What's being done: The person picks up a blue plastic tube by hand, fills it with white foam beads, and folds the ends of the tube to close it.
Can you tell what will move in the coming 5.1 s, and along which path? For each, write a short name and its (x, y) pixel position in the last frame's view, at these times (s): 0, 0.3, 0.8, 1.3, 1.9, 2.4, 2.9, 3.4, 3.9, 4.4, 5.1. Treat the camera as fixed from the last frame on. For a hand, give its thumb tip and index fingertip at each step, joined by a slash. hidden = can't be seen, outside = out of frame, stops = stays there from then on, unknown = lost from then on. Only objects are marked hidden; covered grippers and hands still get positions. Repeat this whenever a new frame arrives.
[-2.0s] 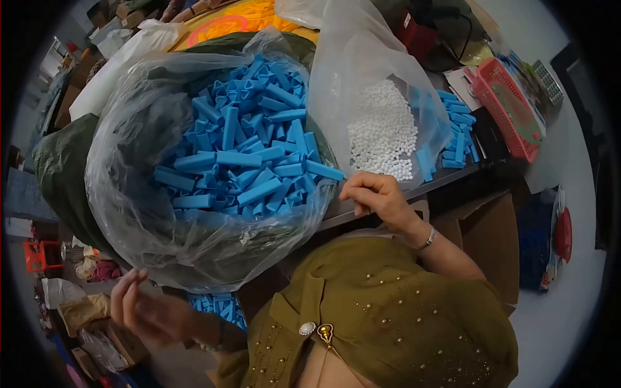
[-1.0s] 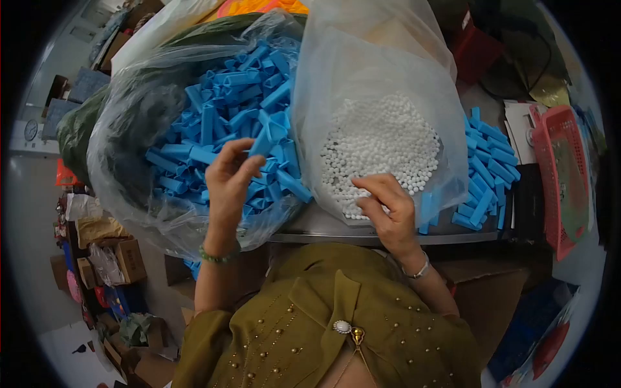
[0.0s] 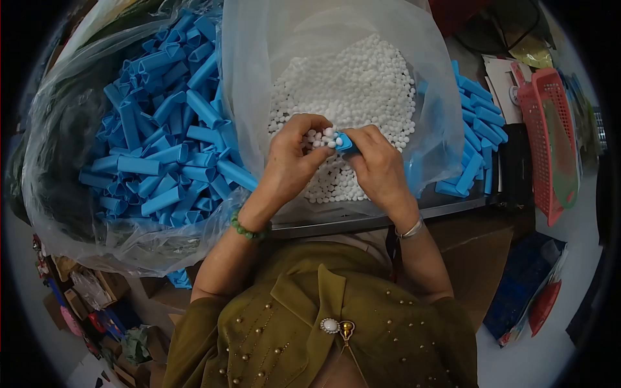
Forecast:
blue plastic tube: (344, 143) (349, 145) (351, 146) (357, 152) (354, 165) (359, 184) (509, 136) hidden hidden hidden hidden
blue plastic tube: (203, 109) (203, 109) (203, 109) (203, 109) (203, 109) (203, 109) (198, 107) (281, 155) (367, 165) (354, 146) (353, 148)
left hand: (328, 153)/(326, 127) (331, 151)/(343, 127) (329, 152)/(343, 122) (339, 153)/(344, 130) (343, 176)/(354, 149) (356, 196)/(367, 167) (195, 126)/(211, 101) (271, 182)/(253, 152) (312, 189)/(312, 153) (330, 162)/(333, 136) (330, 157)/(343, 122)
right hand: (355, 153)/(347, 138) (351, 155)/(345, 133) (349, 158)/(343, 137) (349, 165)/(342, 145) (373, 158)/(343, 144) (367, 171)/(346, 165) (532, 144)/(523, 127) (352, 188)/(350, 165) (367, 174)/(367, 158) (352, 162)/(351, 143) (348, 163)/(348, 142)

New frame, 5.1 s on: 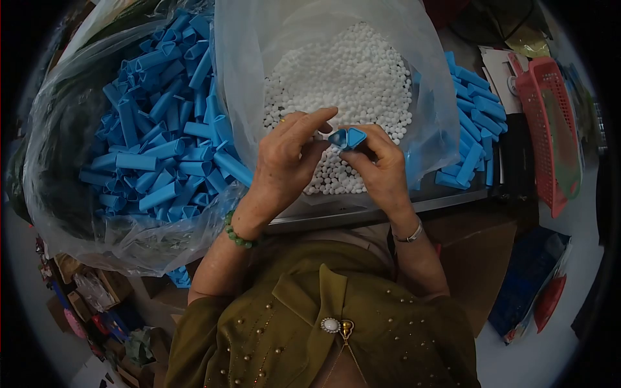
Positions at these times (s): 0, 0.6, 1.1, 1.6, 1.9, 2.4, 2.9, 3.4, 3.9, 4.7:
blue plastic tube: (348, 139) (345, 156) (342, 170) (488, 148) (483, 96) hidden hidden hidden hidden hidden
blue plastic tube: hidden hidden hidden hidden hidden (274, 145) (373, 138) (353, 138) (350, 141) (356, 145)
left hand: (323, 147)/(335, 110) (336, 170)/(346, 143) (335, 179)/(346, 153) (226, 147)/(216, 115) (221, 137)/(217, 114) (247, 163)/(246, 131) (316, 163)/(311, 118) (328, 148)/(330, 126) (333, 151)/(340, 122) (336, 155)/(355, 117)
right hand: (343, 154)/(342, 132) (358, 156)/(339, 139) (354, 164)/(343, 147) (500, 180)/(511, 152) (493, 123)/(501, 100) (316, 175)/(316, 151) (379, 146)/(386, 138) (344, 153)/(346, 137) (338, 154)/(341, 137) (345, 156)/(347, 138)

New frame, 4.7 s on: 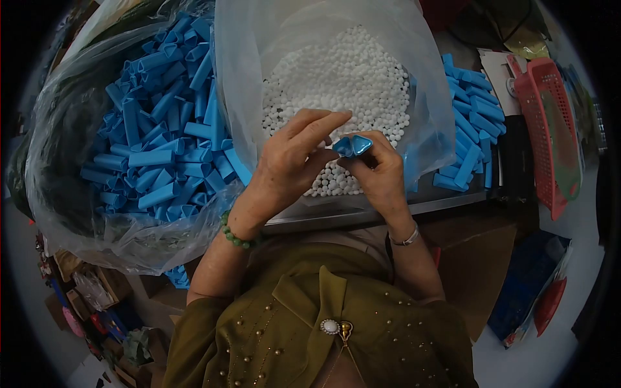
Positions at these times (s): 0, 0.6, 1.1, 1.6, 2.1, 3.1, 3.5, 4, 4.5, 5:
blue plastic tube: (352, 146) (344, 157) (337, 178) (488, 125) hidden hidden hidden hidden hidden hidden
blue plastic tube: (238, 166) (238, 166) (238, 166) (243, 167) (333, 156) (405, 154) (378, 155) (342, 138) (352, 137) (353, 144)
handful of white foam beads: hidden hidden hidden hidden hidden hidden hidden (319, 136) (331, 132) (340, 145)
left hand: (332, 155)/(350, 117) (333, 168)/(343, 142) (329, 191)/(342, 157) (239, 180)/(253, 169) (314, 186)/(303, 155) (383, 136)/(381, 135) (314, 160)/(329, 131) (321, 151)/(321, 132) (330, 143)/(343, 118) (342, 160)/(349, 124)
right hand: (342, 157)/(344, 139) (363, 153)/(335, 138) (355, 167)/(330, 159) (513, 131)/(505, 114) (333, 171)/(327, 149) (404, 156)/(404, 134) (383, 168)/(381, 154) (343, 152)/(339, 135) (345, 149)/(345, 127) (347, 157)/(349, 133)

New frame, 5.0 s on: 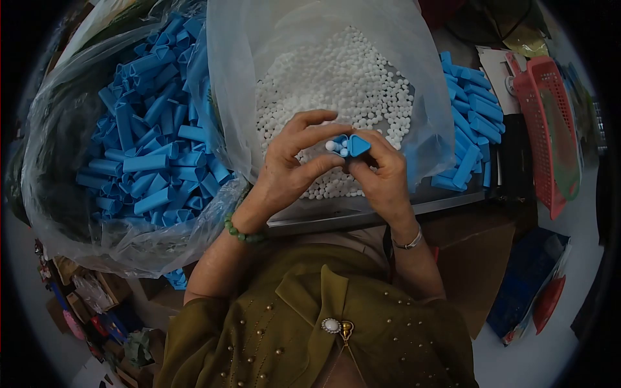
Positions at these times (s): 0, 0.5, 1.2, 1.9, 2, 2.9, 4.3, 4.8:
blue plastic tube: (349, 146) (357, 146) (350, 168) hidden hidden hidden hidden hidden
blue plastic tube: hidden hidden hidden hidden hidden (361, 146) (349, 150) (345, 162)
left hand: (338, 163)/(344, 126) (322, 163)/(319, 125) (345, 179)/(358, 148) (173, 154)/(173, 137) (165, 149)/(162, 134) (313, 173)/(313, 123) (313, 151)/(318, 131) (330, 174)/(340, 150)
right hand: (343, 159)/(344, 135) (373, 155)/(364, 133) (359, 161)/(344, 150) (520, 120)/(515, 113) (515, 122)/(511, 114) (355, 169)/(352, 149) (348, 158)/(349, 138) (366, 152)/(331, 148)

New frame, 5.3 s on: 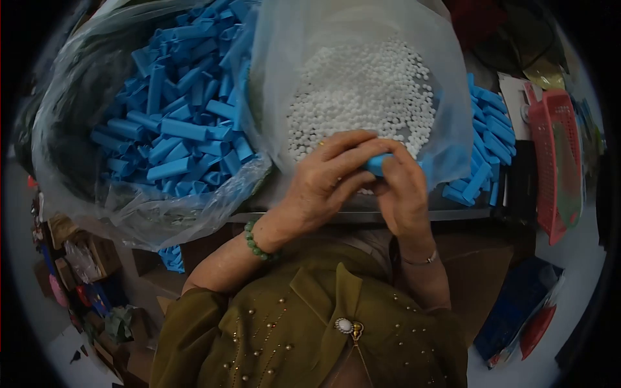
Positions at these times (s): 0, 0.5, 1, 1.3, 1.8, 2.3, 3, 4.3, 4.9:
blue plastic tube: (376, 165) (502, 114) (502, 114) hidden hidden hidden hidden hidden hidden
blue plastic tube: (184, 129) (283, 137) (368, 152) (379, 150) (362, 144) (371, 144) (369, 155) (530, 131) hidden
left hand: (366, 176)/(385, 143) (183, 130)/(193, 116) (353, 166)/(343, 145) (353, 175)/(352, 155) (338, 147)/(340, 118) (362, 145)/(381, 125) (365, 167)/(376, 140) (229, 135)/(219, 121) (209, 133)/(207, 130)
right hand: (388, 156)/(358, 144) (545, 154)/(537, 132) (364, 167)/(372, 145) (367, 159)/(375, 152) (365, 157)/(372, 148) (367, 154)/(370, 140) (371, 167)/(363, 143) (545, 151)/(543, 130) (370, 187)/(368, 160)

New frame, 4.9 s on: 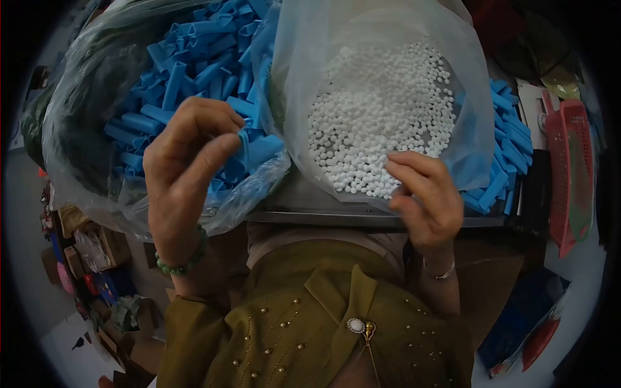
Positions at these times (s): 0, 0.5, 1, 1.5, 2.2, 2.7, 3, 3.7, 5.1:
blue plastic tube: (258, 150) (406, 145) (395, 140) (392, 143) (407, 156) (400, 164) (392, 166) (510, 126) hidden
blue plastic tube: hidden (230, 130) (230, 130) (230, 130) (230, 130) (230, 130) (230, 130) hidden (390, 145)
left hand: (231, 134)/(229, 131) (362, 164)/(369, 121) (378, 142)/(387, 122) (377, 149)/(397, 123) (380, 142)/(392, 110) (392, 176)/(406, 147) (384, 180)/(402, 150) (228, 127)/(236, 110) (373, 154)/(377, 131)
right hand: (392, 194)/(392, 168) (411, 156)/(415, 149) (387, 156)/(392, 134) (386, 158)/(391, 137) (394, 162)/(399, 140) (419, 161)/(393, 143) (396, 162)/(383, 148) (531, 164)/(529, 139) (390, 158)/(393, 137)

